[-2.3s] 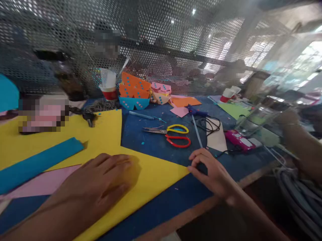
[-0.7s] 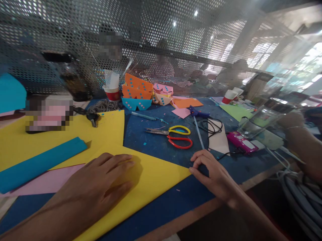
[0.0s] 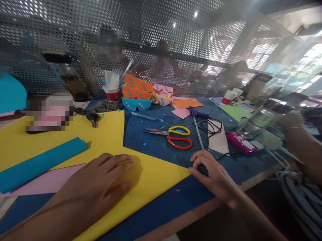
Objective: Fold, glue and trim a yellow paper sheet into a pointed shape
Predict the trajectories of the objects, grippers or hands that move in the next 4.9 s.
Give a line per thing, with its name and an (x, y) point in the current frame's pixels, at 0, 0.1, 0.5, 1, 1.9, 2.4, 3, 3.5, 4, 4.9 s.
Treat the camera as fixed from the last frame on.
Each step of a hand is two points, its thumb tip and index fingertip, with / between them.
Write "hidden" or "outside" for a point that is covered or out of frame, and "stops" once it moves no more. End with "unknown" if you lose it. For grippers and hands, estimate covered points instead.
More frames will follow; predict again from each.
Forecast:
right hand: (191, 166)/(195, 171) (192, 166)/(194, 170) (192, 166)/(195, 171) (191, 166)/(195, 171) (192, 164)/(195, 171) (191, 165)/(195, 171) (191, 165)/(195, 170) (192, 164)/(195, 170) (191, 162)/(193, 168) (199, 157)/(193, 158)

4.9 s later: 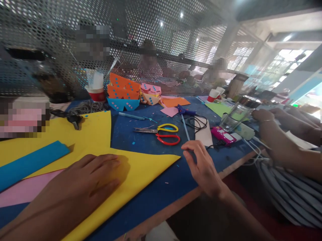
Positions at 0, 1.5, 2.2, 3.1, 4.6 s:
folded yellow paper sheet: (116, 182) (115, 183) (111, 188) (111, 183) (111, 182)
left hand: (116, 179)/(124, 167) (116, 179)/(122, 163) (117, 180)/(122, 162) (116, 177)/(122, 163) (116, 188)/(122, 163)
right hand: (186, 151)/(181, 152) (185, 159)/(176, 165) (185, 158)/(177, 165) (189, 162)/(176, 164) (189, 161)/(176, 164)

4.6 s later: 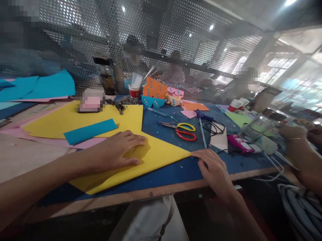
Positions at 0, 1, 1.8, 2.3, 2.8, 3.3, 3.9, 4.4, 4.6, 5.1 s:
right hand: (202, 157)/(190, 157) (202, 157)/(190, 157) (202, 157)/(190, 157) (201, 157)/(189, 157) (201, 157)/(188, 156) (201, 158)/(188, 157) (199, 163)/(185, 158) (197, 165)/(184, 160) (197, 166)/(183, 160) (193, 167)/(180, 163)

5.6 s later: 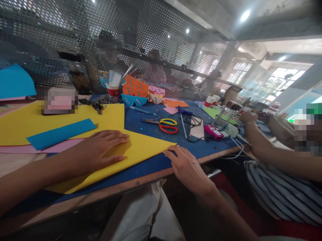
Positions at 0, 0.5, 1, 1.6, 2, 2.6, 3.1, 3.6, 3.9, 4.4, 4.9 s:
right hand: (174, 156)/(163, 155) (172, 158)/(162, 158) (171, 158)/(160, 159) (169, 160)/(156, 158) (167, 160)/(155, 161) (164, 161)/(153, 164) (162, 161)/(153, 165) (162, 162)/(152, 166) (162, 163)/(151, 166) (159, 163)/(149, 165) (158, 164)/(148, 168)

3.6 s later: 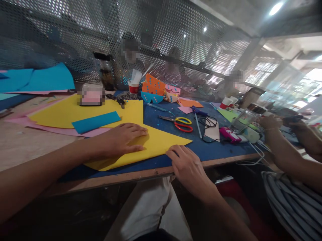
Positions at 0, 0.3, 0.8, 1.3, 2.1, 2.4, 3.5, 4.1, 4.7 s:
right hand: (177, 157)/(167, 159) (177, 158)/(166, 159) (173, 158)/(164, 158) (173, 159)/(164, 161) (171, 159)/(161, 160) (168, 159)/(160, 162) (162, 161)/(156, 163) (158, 164)/(151, 163) (155, 165)/(149, 166)

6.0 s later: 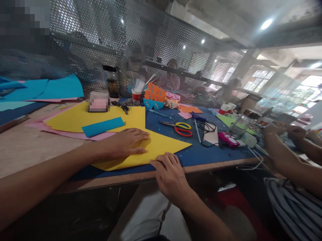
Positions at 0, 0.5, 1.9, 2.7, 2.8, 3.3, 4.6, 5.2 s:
folded yellow paper sheet: (146, 146) (146, 146) (143, 147) (143, 147) (142, 147) (142, 148) (139, 148) (139, 148)
left hand: (146, 151)/(151, 140) (146, 146)/(150, 136) (138, 179)/(146, 163) (130, 182)/(141, 166) (130, 182)/(140, 166) (126, 182)/(138, 166) (110, 185)/(125, 173) (113, 186)/(126, 173)

